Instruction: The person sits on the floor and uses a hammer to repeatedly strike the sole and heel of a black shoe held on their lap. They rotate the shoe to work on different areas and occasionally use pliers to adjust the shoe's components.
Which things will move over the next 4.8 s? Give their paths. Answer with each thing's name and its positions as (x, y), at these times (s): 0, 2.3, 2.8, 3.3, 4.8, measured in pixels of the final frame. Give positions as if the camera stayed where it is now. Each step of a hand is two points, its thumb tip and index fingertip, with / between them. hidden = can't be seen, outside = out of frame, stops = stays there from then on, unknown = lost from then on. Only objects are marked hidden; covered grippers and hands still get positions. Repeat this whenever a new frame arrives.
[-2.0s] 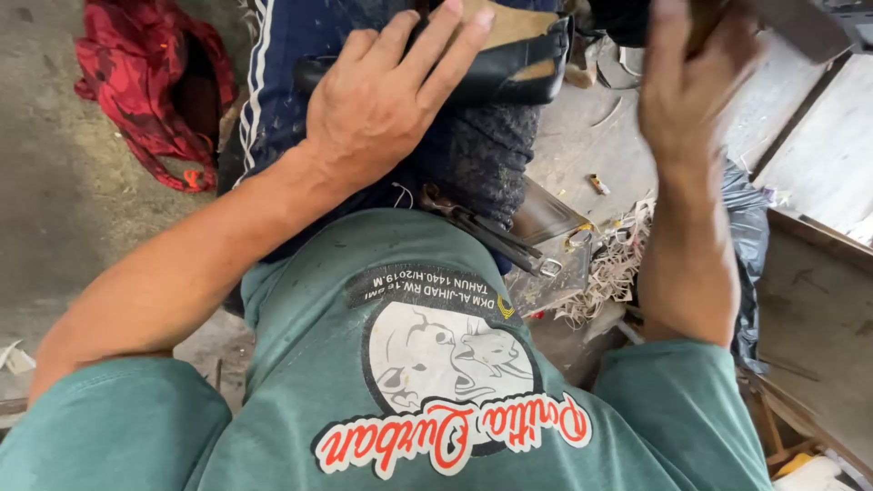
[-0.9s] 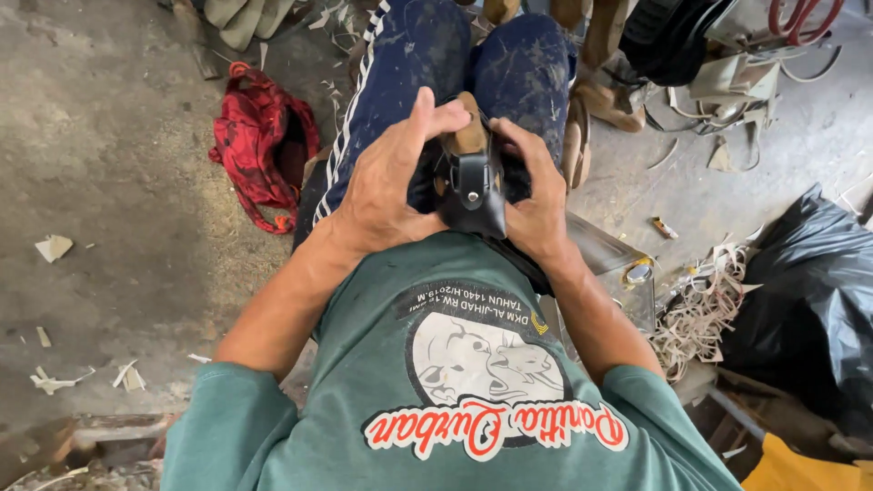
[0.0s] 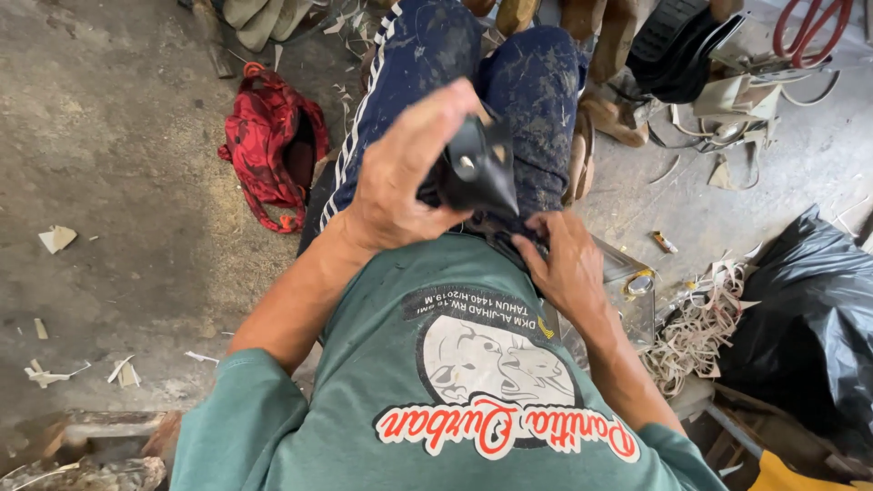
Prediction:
black leather shoe on wooden last: (473, 161) hidden (458, 66) (451, 67) (459, 90)
metal pincer pliers with black handles: (518, 232) (471, 161) (451, 163) (442, 157) (457, 190)
right hand: (523, 231)/(531, 221) (478, 193)/(474, 159) (460, 188)/(461, 160) (456, 180)/(448, 147) (476, 210)/(470, 187)

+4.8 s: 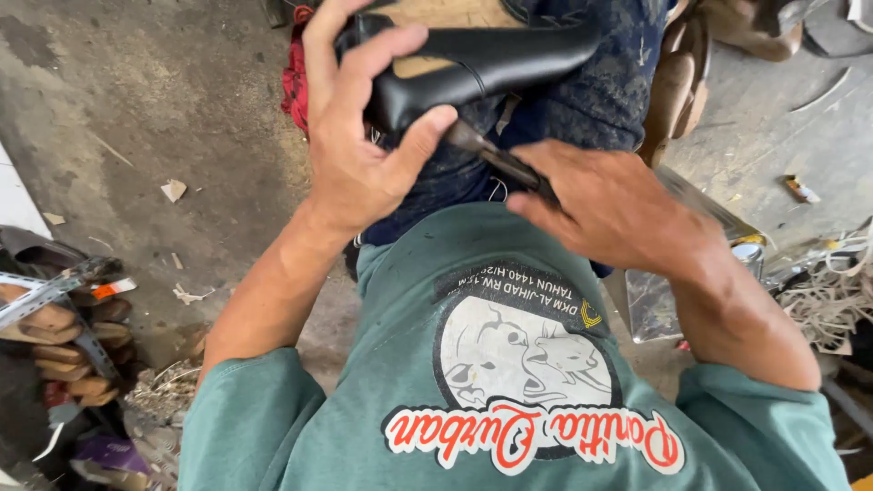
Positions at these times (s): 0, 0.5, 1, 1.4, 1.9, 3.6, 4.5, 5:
black leather shoe on wooden last: (471, 57) (524, 47) (564, 51) (553, 28) (518, 43) (474, 78) (491, 50) (481, 35)
cobbler's hammer with wooden handle: hidden hidden hidden (602, 92) (588, 73) hidden hidden hidden
metal pincer pliers with black handles: (498, 160) (573, 211) (573, 211) (573, 211) (573, 211) (573, 211) (568, 135) (540, 84)
left hand: (441, 101)/(409, 31) (449, 36)/(444, 4) (520, 71)/outside (520, 65)/outside (498, 79)/(476, 6) (492, 127)/outside (431, 50)/outside (432, 64)/outside
right hand: (513, 191)/(512, 158) (726, 95)/(707, 64) outside (574, 99)/(587, 82) (552, 97)/(571, 75) outside (558, 179)/(548, 190) (571, 117)/(520, 90)

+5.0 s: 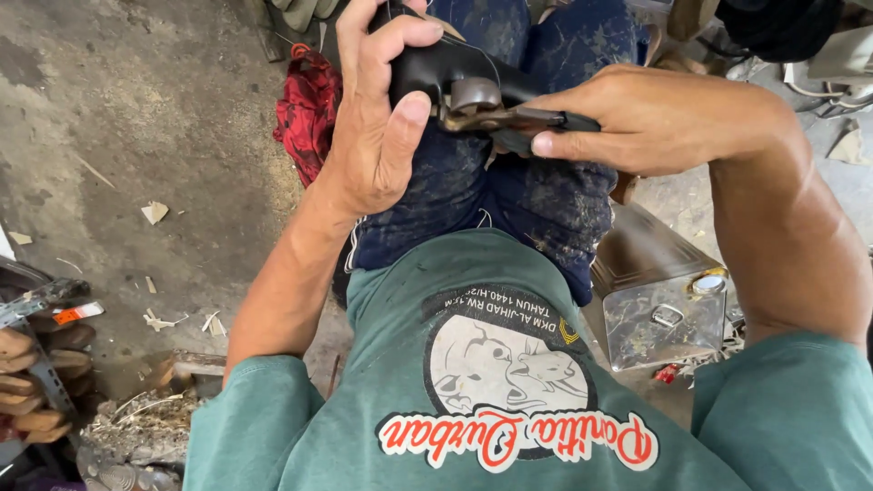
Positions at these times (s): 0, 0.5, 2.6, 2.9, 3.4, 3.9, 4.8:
black leather shoe on wooden last: (457, 75) (436, 63) (469, 90) (489, 111) (472, 98) (458, 86) (451, 78)
metal pincer pliers with black handles: (511, 119) (647, 69) (516, 193) (552, 220) (512, 195) (487, 176) (469, 170)
left hand: (413, 98)/(432, 32) (368, 66)/(383, 7) (438, 7)/(443, 33) (461, 33)/(494, 76) unknown
right hand: (539, 149)/(494, 124) (628, 114)/(620, 117) (516, 232)/(462, 208) (553, 265)/(493, 241) (508, 240)/(507, 227) (493, 206)/(500, 175) (482, 190)/(485, 173)

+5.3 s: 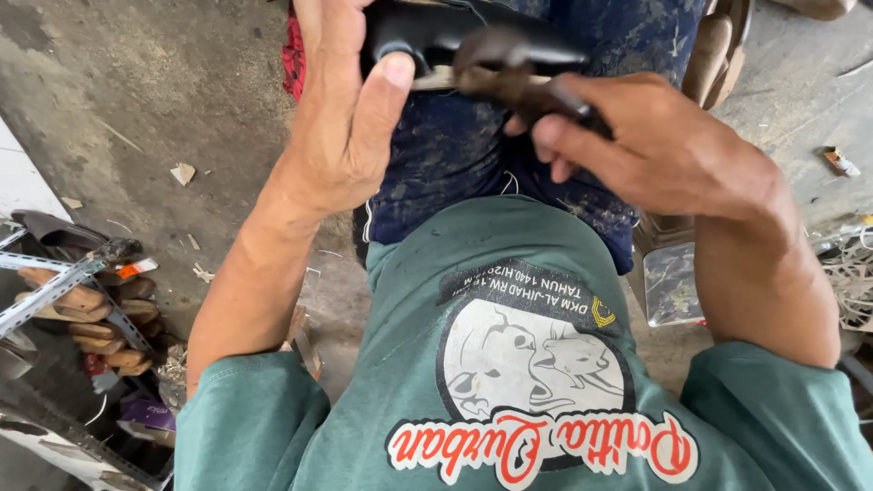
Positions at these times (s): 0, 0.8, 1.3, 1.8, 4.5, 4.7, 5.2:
black leather shoe on wooden last: (464, 41) (492, 34) (499, 54) (496, 61) (472, 79) (474, 98) (462, 83)
cobbler's hammer with wooden handle: hidden hidden hidden hidden outside (662, 100) (602, 56)
metal pincer pliers with black handles: (525, 93) (507, 117) (520, 150) (507, 127) (588, 215) stops
left hand: (393, 56)/outside (430, 64)/outside (453, 91)/outside (435, 74)/outside (461, 87)/(448, 15) (458, 85)/(454, 24) (436, 91)/(423, 27)
right hand: (546, 136)/(521, 134) (546, 149)/(522, 99) (547, 187)/(556, 127) (530, 154)/(517, 125) outside/(762, 5) (570, 132)/(571, 87) (579, 82)/(568, 109)

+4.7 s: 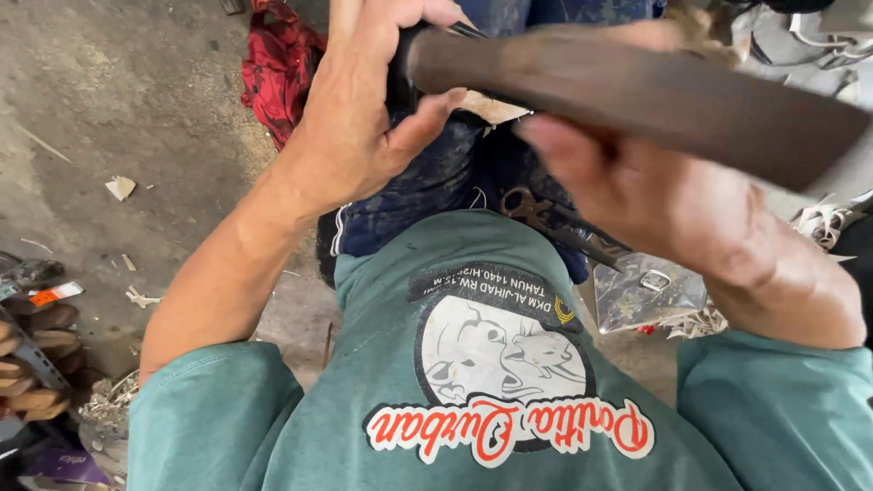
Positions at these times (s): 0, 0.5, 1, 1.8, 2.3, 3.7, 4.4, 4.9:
black leather shoe on wooden last: (464, 93) (452, 79) (506, 66) (516, 52) (483, 67) (490, 105) (498, 115) (510, 30)
cobbler's hammer with wooden handle: (621, 95) (570, 63) (741, 31) (566, 106) (545, 93) (580, 104) outside hidden
left hand: (450, 81)/(448, 27) (430, 86)/(419, 29) (430, 71)/(420, 20) (393, 54)/(471, 17) (387, 57)/(447, 40) (477, 138)/(404, 29) (469, 148)/(434, 54) (491, 55)/outside
right hand: (550, 119)/(547, 86) (553, 81)/(540, 109) (680, 74)/(655, 75) (528, 123)/(541, 111) (531, 114)/(532, 115) (619, 168)/(622, 163) outside unknown

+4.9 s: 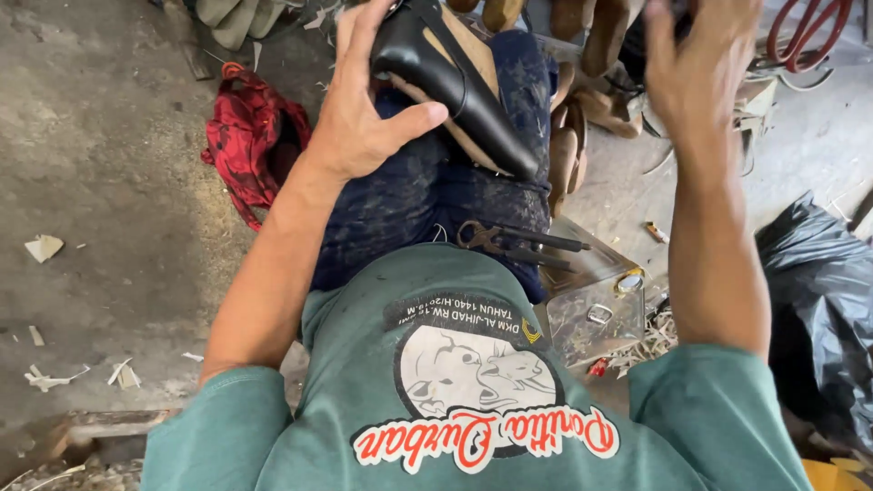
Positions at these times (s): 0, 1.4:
metal pincer pliers with black handles: (518, 244) (487, 143)
left hand: (442, 108)/outside (434, 105)/(449, 51)

